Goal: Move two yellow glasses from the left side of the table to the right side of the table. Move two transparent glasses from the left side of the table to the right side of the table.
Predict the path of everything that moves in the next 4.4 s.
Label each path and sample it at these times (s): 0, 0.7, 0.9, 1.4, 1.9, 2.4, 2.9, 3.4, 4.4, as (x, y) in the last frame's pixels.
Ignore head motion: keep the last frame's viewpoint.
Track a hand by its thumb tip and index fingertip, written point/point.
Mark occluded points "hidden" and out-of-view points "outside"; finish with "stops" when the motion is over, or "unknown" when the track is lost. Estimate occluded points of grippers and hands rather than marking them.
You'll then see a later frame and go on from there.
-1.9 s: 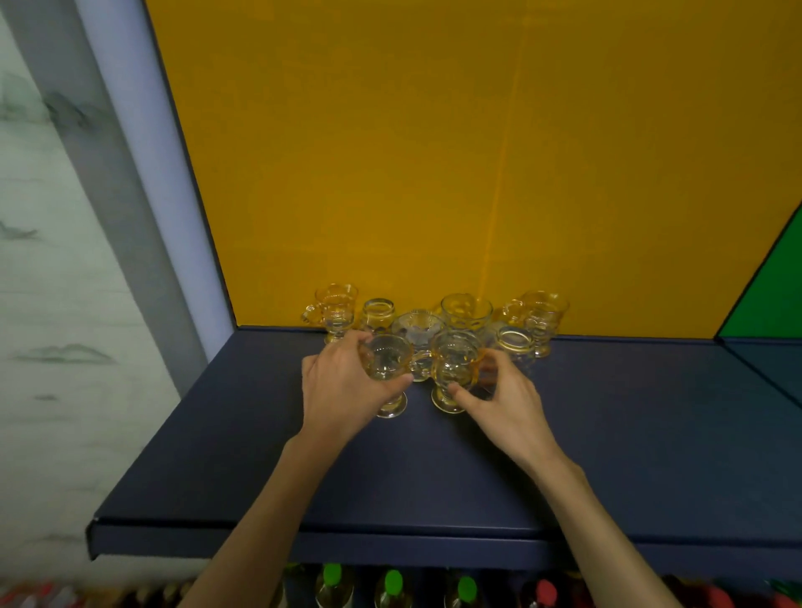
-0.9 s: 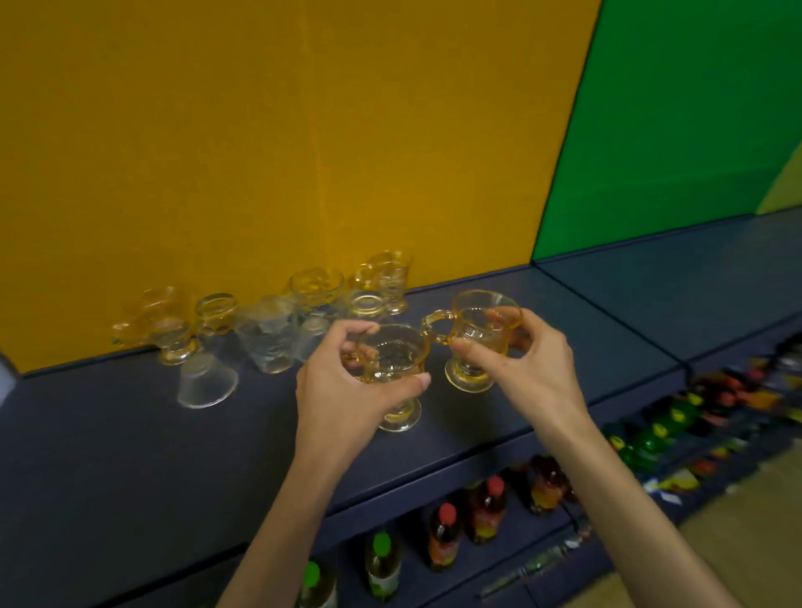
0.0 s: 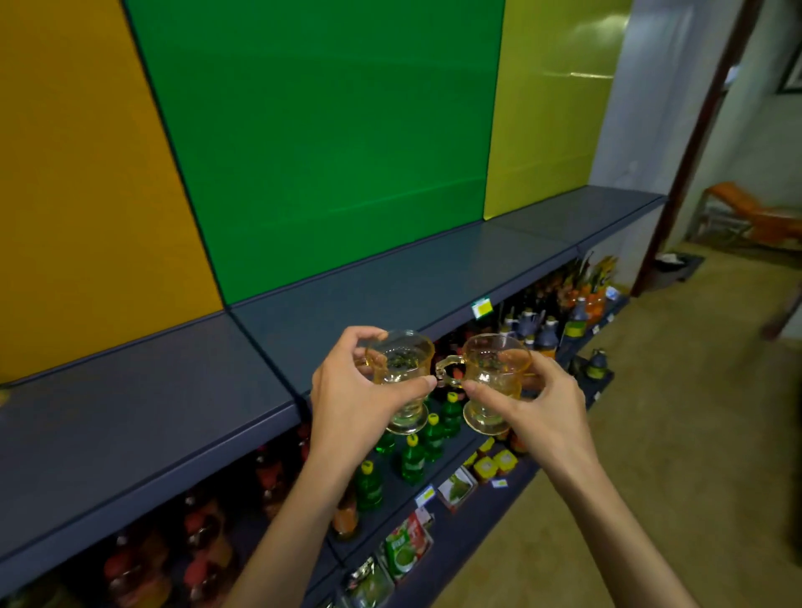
yellow footed glass mug: (403, 379) (500, 254) (496, 237) (488, 226) (477, 217) (468, 219) (468, 218) hidden hidden
yellow footed glass mug: (491, 381) (553, 258) (544, 237) (519, 216) (499, 209) (495, 209) (496, 208) (496, 208) hidden
left hand: (439, 380)/(391, 338) (519, 252)/(485, 236) (511, 234)/(480, 221) (497, 223)/(469, 215) (484, 216)/(458, 208) (475, 218)/(449, 212) (476, 205)/(446, 202) (463, 209)/(439, 197) (310, 397)/(234, 401)
right hand: (465, 387)/(495, 365) (539, 261)/(551, 250) (532, 238)/(542, 234) (509, 219)/(515, 215) (490, 212)/(492, 208) (487, 212)/(487, 211) (486, 204)/(482, 191) (471, 205)/(459, 195) (306, 371)/(269, 357)

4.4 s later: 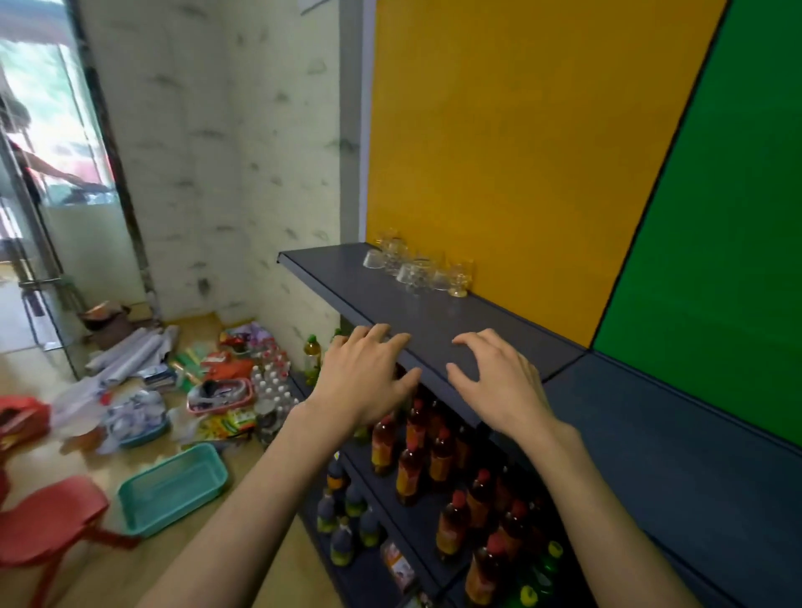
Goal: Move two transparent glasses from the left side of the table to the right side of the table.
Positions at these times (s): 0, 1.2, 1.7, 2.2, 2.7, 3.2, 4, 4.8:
small ribbed clear glass cup: (373, 259) (373, 259) (373, 259) (373, 259) (363, 246) (368, 245) (379, 250) (439, 302)
clear glass tumbler: hidden hidden (404, 266) (404, 266) (411, 269) (411, 269) (394, 251) (453, 329)
left hand: (422, 364)/(409, 327) (358, 254)/(361, 240) (365, 256)/(372, 240) (373, 264)/(379, 250) (363, 255)/(361, 242) (368, 252)/(376, 237) (373, 260)/(388, 248) (430, 317)/(453, 297)
right hand: (448, 359)/(453, 335) (391, 252)/(399, 245) (392, 256)/(403, 251) (399, 269)/(411, 267) (397, 274)/(430, 273) (394, 276)/(423, 278) (384, 259)/(419, 247) (445, 322)/(496, 325)

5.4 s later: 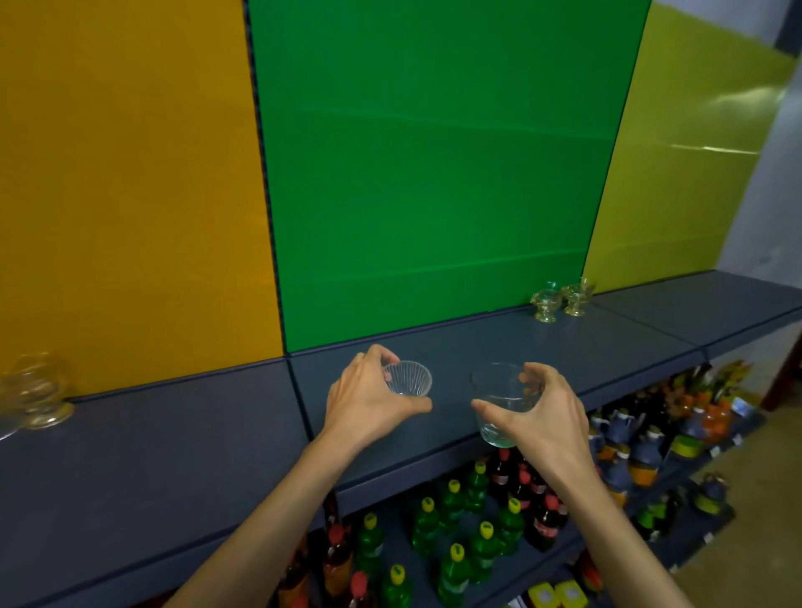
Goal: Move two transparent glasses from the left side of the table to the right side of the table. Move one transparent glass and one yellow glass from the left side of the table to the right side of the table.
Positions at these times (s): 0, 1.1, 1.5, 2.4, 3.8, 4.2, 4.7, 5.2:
small ribbed clear glass cup: (407, 381) (440, 329) (430, 328) (422, 332) stops
clear glass tumbler: (504, 404) (498, 316) (490, 314) stops
left hand: (430, 400)/(400, 361) (456, 335)/(426, 322) (447, 333)/(414, 316) (446, 321)/(411, 301) outside outside outside outside
right hand: (475, 402)/(523, 364) (495, 316)/(507, 295) (489, 314)/(497, 293) (458, 317)/(444, 301) outside outside outside outside

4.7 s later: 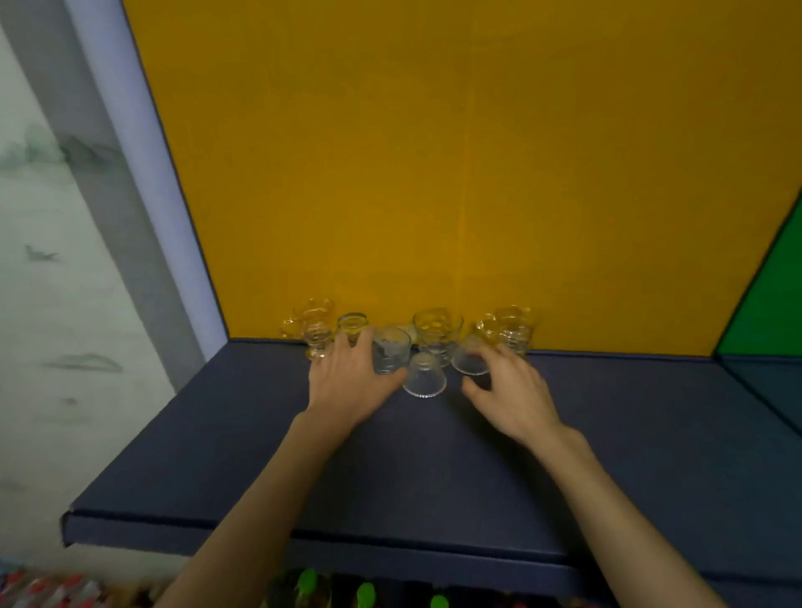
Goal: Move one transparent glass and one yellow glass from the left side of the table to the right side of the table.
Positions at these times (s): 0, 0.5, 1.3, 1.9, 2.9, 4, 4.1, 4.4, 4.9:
clear glass tumbler: (391, 352) (390, 358) (385, 339) (462, 351) outside outside outside outside outside
yellow footed glass mug: (513, 331) (513, 331) (511, 337) (584, 374) outside outside outside outside outside
left hand: (407, 368)/(374, 329) (412, 362)/(363, 331) (408, 350)/(371, 308) (490, 365)/(454, 313) outside outside outside outside outside
right hand: (463, 378)/(468, 352) (501, 365)/(515, 347) (488, 334)/(522, 321) (559, 374)/(597, 358) outside outside outside outside outside

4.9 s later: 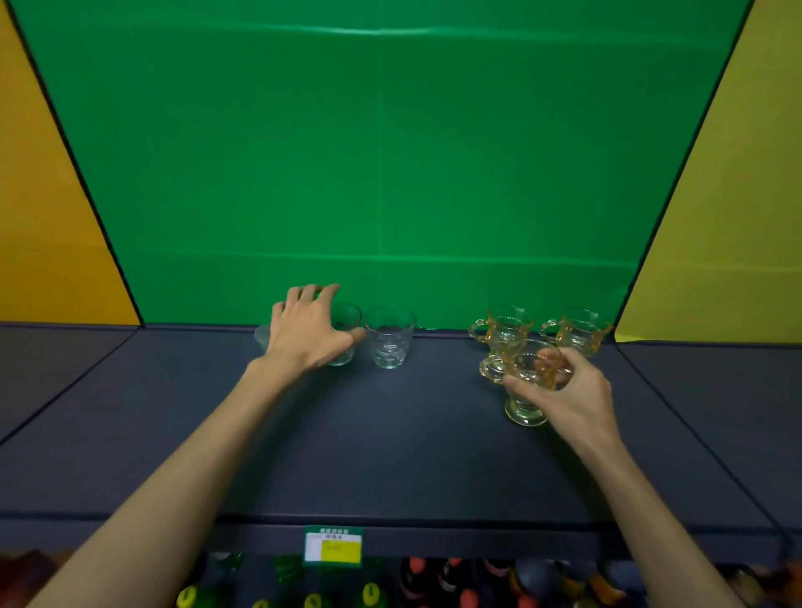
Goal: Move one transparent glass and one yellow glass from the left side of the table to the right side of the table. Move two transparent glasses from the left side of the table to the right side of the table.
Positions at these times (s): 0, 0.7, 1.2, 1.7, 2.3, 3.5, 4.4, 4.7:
yellow footed glass mug: (530, 382) (596, 383) (600, 384) stops
left hand: (365, 329)/(335, 288) (487, 382)/(465, 341) (483, 379)/(460, 337) (310, 387)/(289, 338) outside outside outside outside
right hand: (503, 379)/(534, 359) (580, 384)/(604, 365) (557, 360)/(573, 323) (348, 369)/(353, 332) outside outside outside outside

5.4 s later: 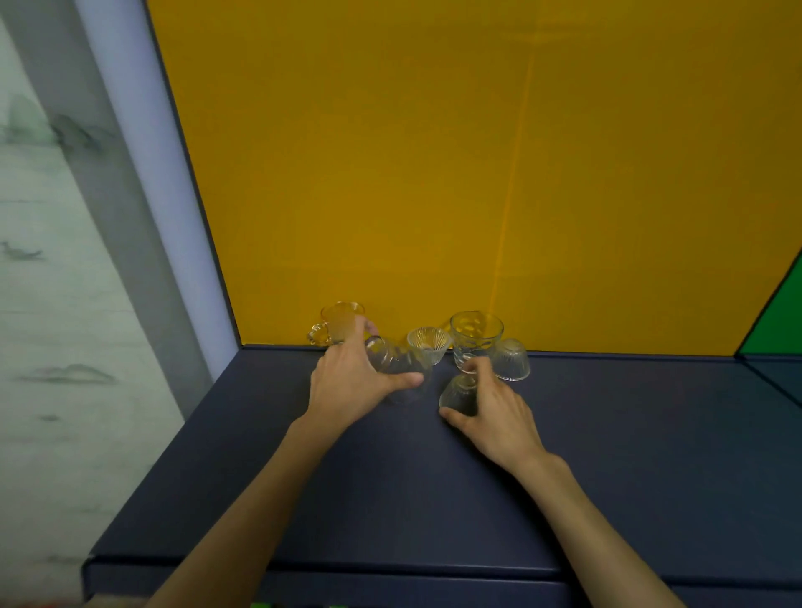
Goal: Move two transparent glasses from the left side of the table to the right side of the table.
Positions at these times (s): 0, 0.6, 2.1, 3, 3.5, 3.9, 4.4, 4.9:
clear glass tumbler: (395, 365) (389, 349) outside outside outside outside outside outside
small ribbed clear glass cup: (460, 396) (480, 396) outside outside outside outside outside outside
left hand: (425, 374)/(378, 337) (415, 365)/(377, 324) outside outside outside outside outside outside
right hand: (440, 409)/(465, 371) (458, 419)/(478, 374) outside outside outside outside outside outside

